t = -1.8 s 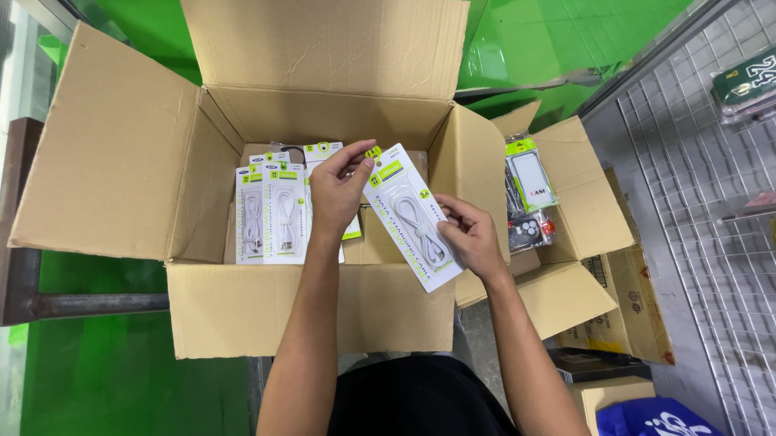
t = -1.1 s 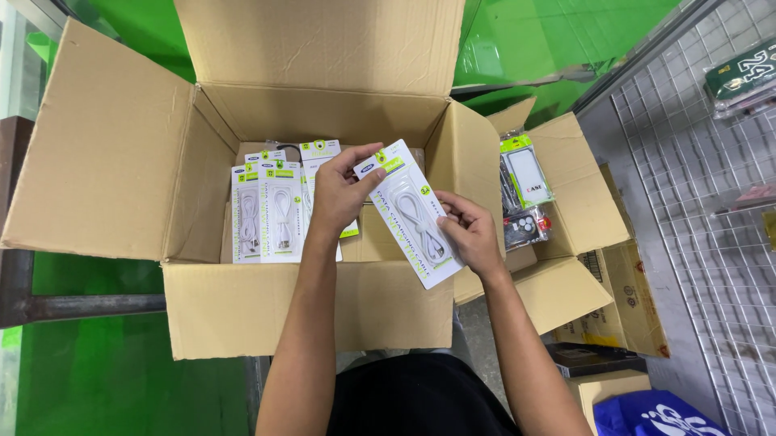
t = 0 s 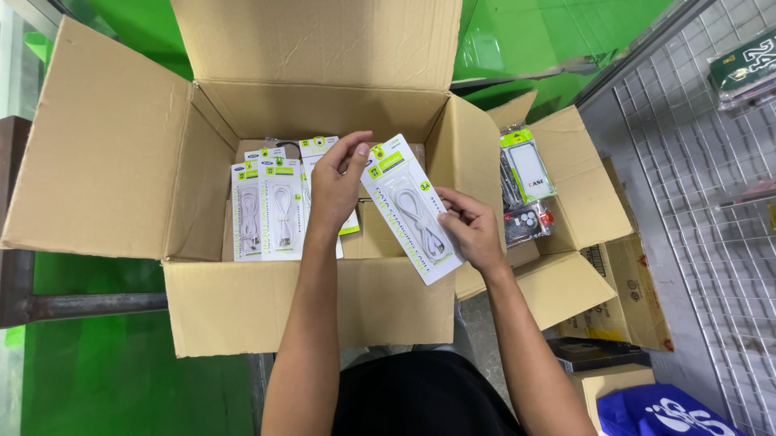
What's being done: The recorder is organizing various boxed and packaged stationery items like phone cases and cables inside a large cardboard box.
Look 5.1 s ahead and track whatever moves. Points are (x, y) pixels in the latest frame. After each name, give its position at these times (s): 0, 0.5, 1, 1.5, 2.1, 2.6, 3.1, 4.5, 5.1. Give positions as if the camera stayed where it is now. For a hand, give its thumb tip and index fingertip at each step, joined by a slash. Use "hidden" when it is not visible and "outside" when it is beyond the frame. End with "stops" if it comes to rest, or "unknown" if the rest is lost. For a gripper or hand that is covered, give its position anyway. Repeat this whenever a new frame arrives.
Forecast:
white cable blister pack: (411, 211) (411, 211) (413, 210) (430, 194) (572, 168) (516, 190) (481, 179) (515, 161) hidden
left hand: (365, 147)/(370, 135) (371, 151)/(379, 144) (375, 153)/(381, 147) (410, 152)/(388, 123) (584, 210)/(559, 169) (524, 224)/(503, 193) (489, 205)/(471, 187) (533, 186)/(517, 163) (531, 157)/(522, 134)
right hand: (440, 217)/(434, 191) (439, 217)/(432, 191) (439, 217)/(433, 191) (458, 207)/(452, 181) (581, 186)/(580, 165) (528, 220)/(523, 197) (499, 204)/(495, 185) (536, 179)/(538, 160) (557, 147)/(557, 127)

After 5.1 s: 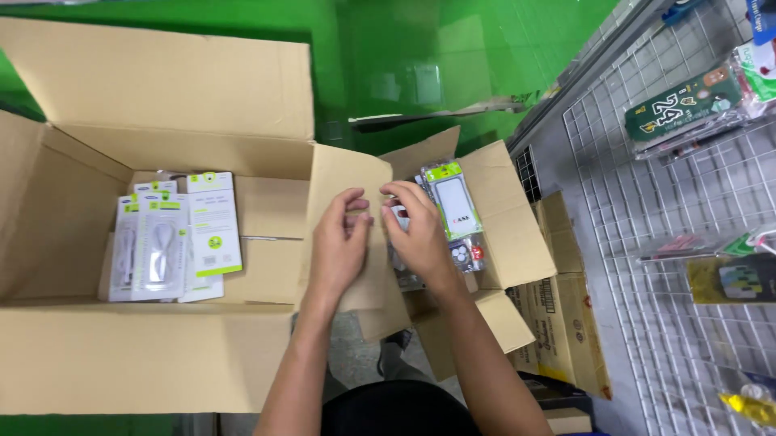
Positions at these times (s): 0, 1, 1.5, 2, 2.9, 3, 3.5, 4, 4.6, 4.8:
white cable blister pack: (215, 224) (215, 224) (222, 214) (219, 212) (196, 209) (199, 207) (199, 203) (179, 196) (170, 208) (168, 197)
white cable blister pack: (159, 249) (159, 249) (159, 249) (159, 249) (159, 245) (167, 245) (160, 235) (138, 202) (139, 204) (150, 196)
left hand: (365, 215)/(360, 190) (193, 218)/(193, 211) (206, 230)/(189, 207) (190, 219)/(193, 206) (147, 237)/(134, 224) (150, 238)/(141, 226) (135, 229)/(146, 233) (129, 204)/(131, 206) (111, 204)/(114, 189) (125, 198)/(137, 197)
right hand: (384, 208)/(383, 188) (193, 237)/(210, 221) (213, 240)/(235, 215) (217, 232)/(227, 215) (209, 219)/(214, 203) (210, 219)/(215, 202) (216, 215)/(215, 201) (189, 215)/(187, 202) (168, 206)/(175, 202) (185, 199)/(185, 195)

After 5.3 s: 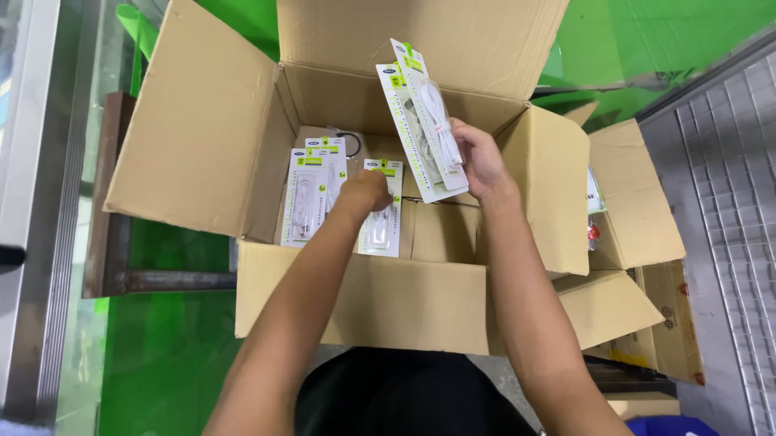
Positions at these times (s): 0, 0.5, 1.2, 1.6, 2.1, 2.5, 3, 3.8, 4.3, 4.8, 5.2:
white cable blister pack: (415, 136) (435, 125) (434, 132) (424, 138) (425, 134) (418, 152) (408, 156) (564, 157) (699, 176) (648, 196) (579, 205)
white cable blister pack: (433, 119) (432, 119) (430, 127) (414, 133) (417, 131) (413, 148) (410, 154) (568, 155) (700, 174) (647, 195) (579, 203)
white cable blister pack: (381, 210) (400, 195) (380, 137) (393, 121) (403, 126) (408, 143) (423, 154) (648, 156) outside (683, 188) (595, 198)
left hand: (383, 197)/(377, 190) (404, 204)/(388, 198) (365, 150)/(363, 161) (395, 143)/(378, 145) (394, 140)/(369, 116) (401, 152)/(378, 117) (402, 154)/(386, 138) (576, 163)/(534, 133) (700, 183)/(665, 153) (653, 214)/(624, 189) (585, 214)/(564, 194)
right hand: (453, 129)/(436, 125) (458, 128)/(448, 123) (453, 134)/(446, 128) (428, 144)/(426, 136) (428, 142)/(418, 136) (429, 128)/(424, 116) (416, 148)/(419, 127) (587, 155)/(578, 128) (713, 192)/(722, 154) (651, 207)/(643, 192) (579, 209)/(582, 198)

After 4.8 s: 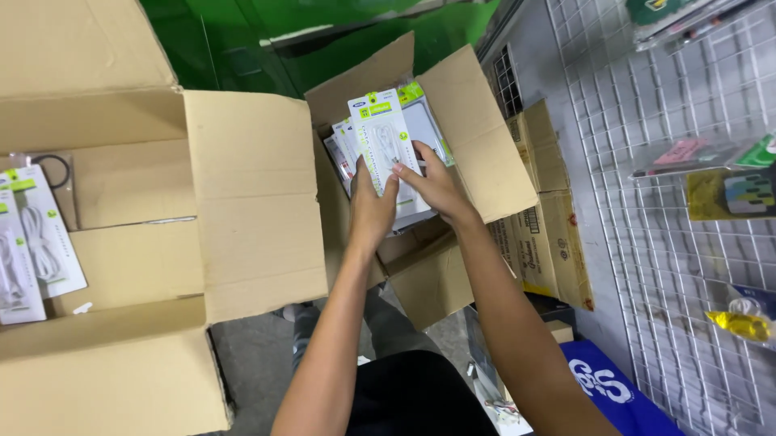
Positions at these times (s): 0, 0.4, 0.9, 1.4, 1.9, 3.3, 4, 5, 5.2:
white cable blister pack: (388, 155) (373, 160) (357, 150) (361, 150) (363, 146) hidden hidden hidden hidden
white cable blister pack: (388, 153) (372, 158) (356, 148) (360, 148) (363, 143) hidden hidden hidden hidden
white cable blister pack: (388, 150) (372, 157) (350, 154) (351, 151) (351, 149) hidden hidden hidden hidden
white cable blister pack: (12, 260) (12, 260) (12, 260) (12, 260) (12, 260) (12, 260) (53, 234) (122, 207) (133, 207)
left hand: (395, 176)/(366, 150) (378, 171)/(354, 151) (365, 173)/(352, 154) (375, 180)/(352, 151) (382, 173)/(361, 148) (76, 211)/(77, 189) (58, 228)/(56, 218) (98, 205)/(99, 215) (126, 211)/(122, 210)
right hand: (395, 167)/(402, 142) (377, 163)/(388, 145) (365, 157)/(377, 138) (374, 157)/(384, 139) (385, 160)/(390, 145) (76, 215)/(86, 195) (82, 218)/(102, 209) (121, 206)/(147, 197) (126, 206)/(148, 200)

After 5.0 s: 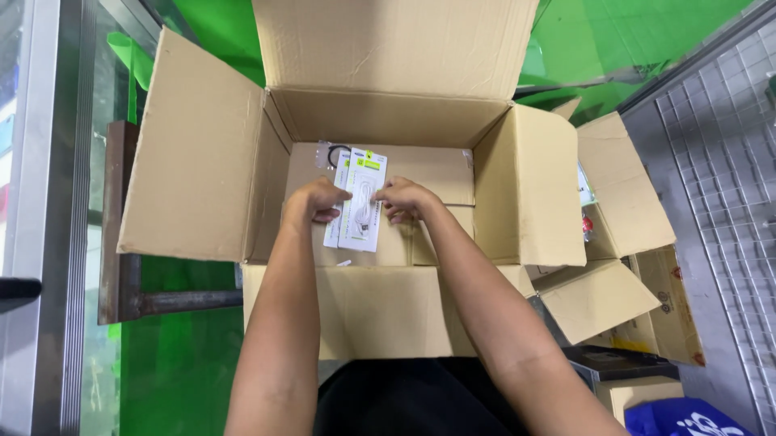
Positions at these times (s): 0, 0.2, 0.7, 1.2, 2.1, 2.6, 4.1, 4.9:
white cable blister pack: (363, 201) (367, 203) (369, 195) (375, 174) (390, 194) (388, 198) (411, 182) (536, 181)
white cable blister pack: (339, 201) (339, 201) (339, 201) (339, 201) (356, 210) (358, 208) (387, 179) (520, 181)
left hand: (352, 196)/(345, 205) (363, 205)/(358, 204) (363, 195)/(362, 194) (340, 162)/(346, 169) (343, 196)/(344, 199) (347, 194)/(348, 200) (376, 162)/(384, 158) (512, 200)/(494, 161)
right hand: (370, 199)/(380, 197) (371, 200)/(379, 199) (375, 189)/(383, 192) (394, 163)/(393, 167) (403, 192)/(399, 194) (404, 197)/(399, 203) (434, 184)/(428, 188) (537, 199)/(546, 161)

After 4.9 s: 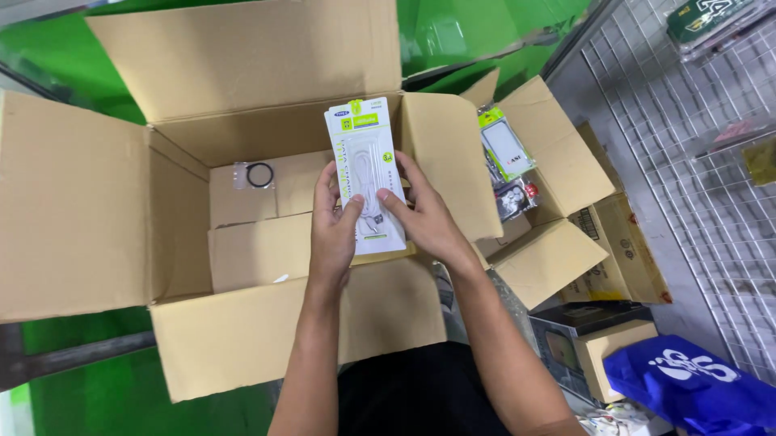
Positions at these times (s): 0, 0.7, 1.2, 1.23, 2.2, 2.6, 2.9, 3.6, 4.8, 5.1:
white cable blister pack: (369, 176) (516, 137) (506, 153) (502, 157) (460, 171) (460, 169) (466, 159) hidden hidden hidden
white cable blister pack: (356, 178) (504, 139) (498, 156) (493, 160) (449, 177) (448, 175) (454, 165) hidden hidden hidden
left hand: (358, 197)/(339, 161) (511, 155)/(479, 134) (503, 165)/(478, 161) (498, 166)/(475, 162) (466, 189)/(456, 177) (476, 184)/(462, 176) (484, 170)/(467, 165) (472, 113)/(465, 98) (240, 195)/(244, 178) (263, 195)/(257, 177)
right hand: (379, 191)/(389, 151) (518, 163)/(528, 122) (512, 171)/(513, 142) (506, 174)/(508, 145) (468, 192)/(470, 170) (473, 193)/(468, 175) (483, 178)/(483, 160) (498, 117)/(497, 98) (282, 198)/(282, 193) (292, 192)/(296, 188)

